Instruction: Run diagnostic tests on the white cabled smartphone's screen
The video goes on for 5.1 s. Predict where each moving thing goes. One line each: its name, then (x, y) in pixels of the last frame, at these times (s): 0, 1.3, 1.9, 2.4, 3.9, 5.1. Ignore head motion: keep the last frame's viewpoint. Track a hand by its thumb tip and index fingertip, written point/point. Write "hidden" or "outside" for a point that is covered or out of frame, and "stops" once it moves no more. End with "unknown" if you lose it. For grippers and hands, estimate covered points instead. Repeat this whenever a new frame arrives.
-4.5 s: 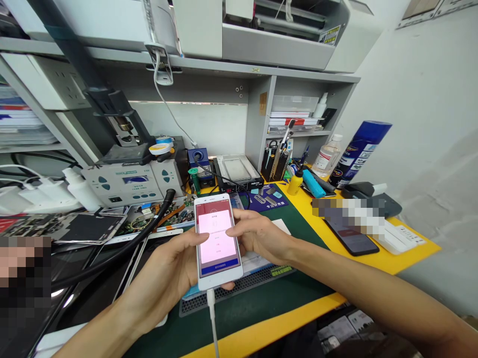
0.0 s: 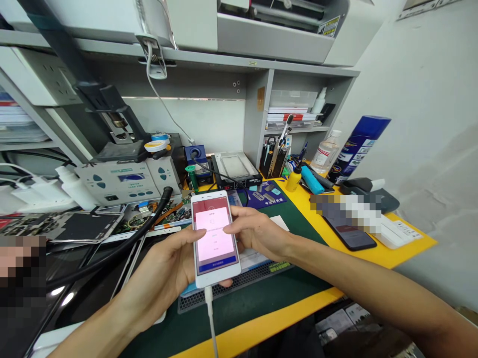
left hand: (207, 230)/(218, 211) (206, 231)/(222, 212) (204, 227)/(227, 215) (200, 221)/(226, 214) (197, 219)/(225, 214) (199, 219)/(224, 210)
right hand: (223, 230)/(207, 218) (223, 230)/(207, 220) (227, 230)/(207, 219) (221, 246)/(204, 220) (224, 247)/(203, 217) (221, 222)/(201, 212)

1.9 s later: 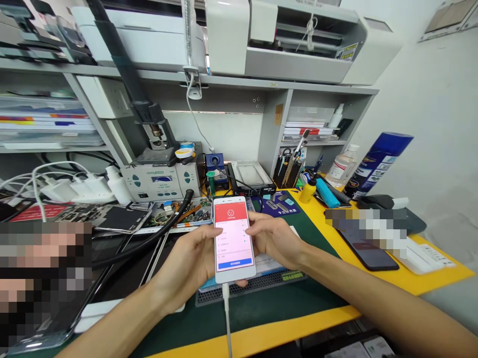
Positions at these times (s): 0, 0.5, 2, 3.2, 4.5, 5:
right hand: (246, 232)/(228, 221) (240, 246)/(224, 222) (242, 248)/(224, 219) (240, 224)/(223, 214) (243, 226)/(228, 221) (243, 222)/(225, 218)

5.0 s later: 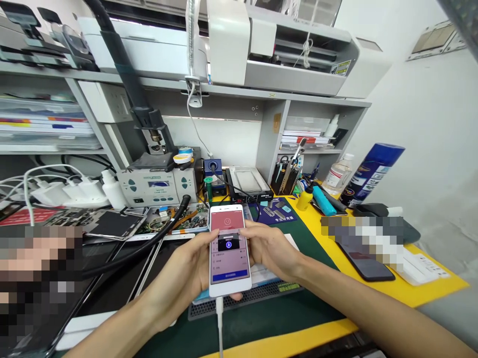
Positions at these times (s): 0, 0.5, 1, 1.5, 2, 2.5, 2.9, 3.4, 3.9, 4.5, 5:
right hand: (241, 230)/(222, 226) (239, 229)/(221, 226) (238, 229)/(222, 226) (239, 229)/(221, 225) (238, 230)/(221, 225) (238, 229)/(221, 226) (238, 230)/(221, 225) (237, 231)/(221, 225) (236, 235)/(221, 226) (234, 247)/(224, 232) (234, 249)/(224, 234)

